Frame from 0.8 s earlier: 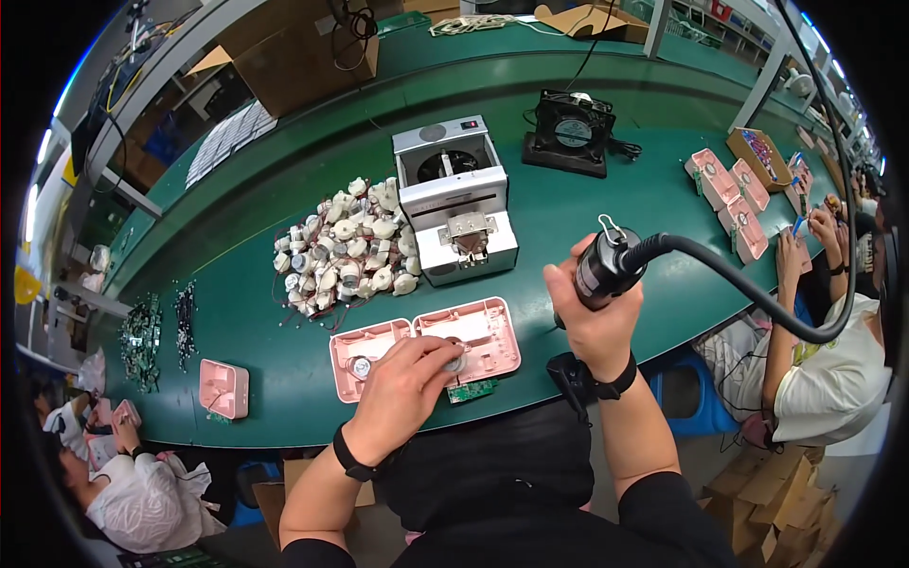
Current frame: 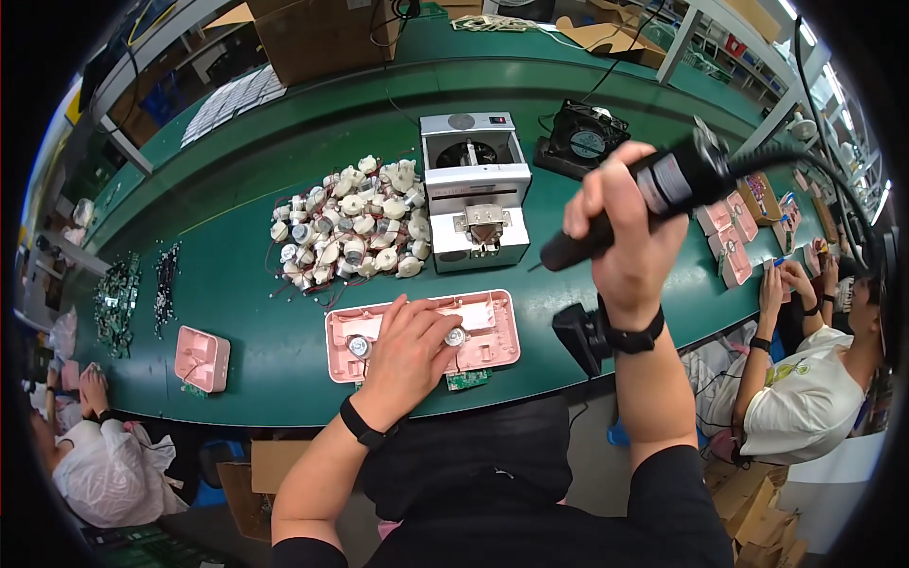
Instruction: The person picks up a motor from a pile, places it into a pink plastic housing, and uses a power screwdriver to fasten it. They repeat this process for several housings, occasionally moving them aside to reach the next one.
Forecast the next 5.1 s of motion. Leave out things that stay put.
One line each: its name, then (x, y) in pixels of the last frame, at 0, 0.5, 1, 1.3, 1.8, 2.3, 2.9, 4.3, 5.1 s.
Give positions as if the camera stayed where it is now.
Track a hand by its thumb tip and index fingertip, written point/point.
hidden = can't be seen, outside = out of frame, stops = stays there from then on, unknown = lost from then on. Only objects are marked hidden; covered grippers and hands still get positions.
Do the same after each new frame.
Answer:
black power screwdriver: (642, 196) (545, 144) (539, 269) (525, 272) (519, 277) (578, 168) (547, 273) (595, 182) (531, 276)
pink plastic housing with motor: (469, 331) (469, 331) (469, 331) (469, 331) (469, 331) (469, 331) (462, 324) (488, 328) (438, 347)
pink plastic housing with motor: (369, 342) (369, 342) (369, 342) (369, 342) (369, 342) (369, 342) (368, 341) (406, 337) (437, 327)
left hand: (450, 351)/(456, 323) (453, 344)/(456, 314) (456, 344)/(459, 316) (455, 345)/(458, 318) (455, 343)/(457, 316) (460, 351)/(453, 310) (458, 371)/(436, 293) (484, 366)/(474, 293) (408, 339)/(385, 294)
right hand: (607, 171)/(612, 159) (511, 113)/(515, 122) (494, 264)/(507, 234) (475, 271)/(490, 243) (466, 280)/(482, 257) (538, 137)/(542, 132) (511, 245)/(515, 218) (561, 153)/(562, 139) (490, 272)/(498, 234)

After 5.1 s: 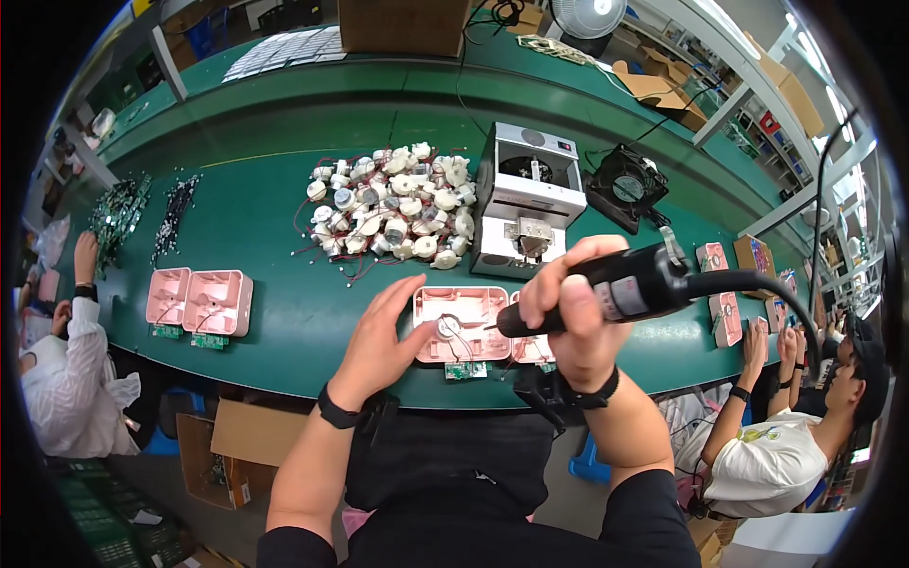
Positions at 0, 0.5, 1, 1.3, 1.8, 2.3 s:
black power screwdriver: (599, 294) (541, 290) (572, 273) (646, 212) (592, 290) (529, 301)
pink plastic housing with motor: (462, 324) (461, 325) (458, 323) (463, 327) (484, 330) (476, 334)
left hand: (430, 329)/(418, 280) (443, 334)/(433, 284) (441, 340)/(423, 277) (441, 373)/(424, 285) (461, 371)/(447, 290) (463, 372)/(449, 292)
right hand: (569, 282)/(575, 251) (492, 283)/(510, 257) (526, 255)/(542, 233) (628, 177)/(630, 164) (565, 276)/(567, 246) (466, 312)/(491, 271)

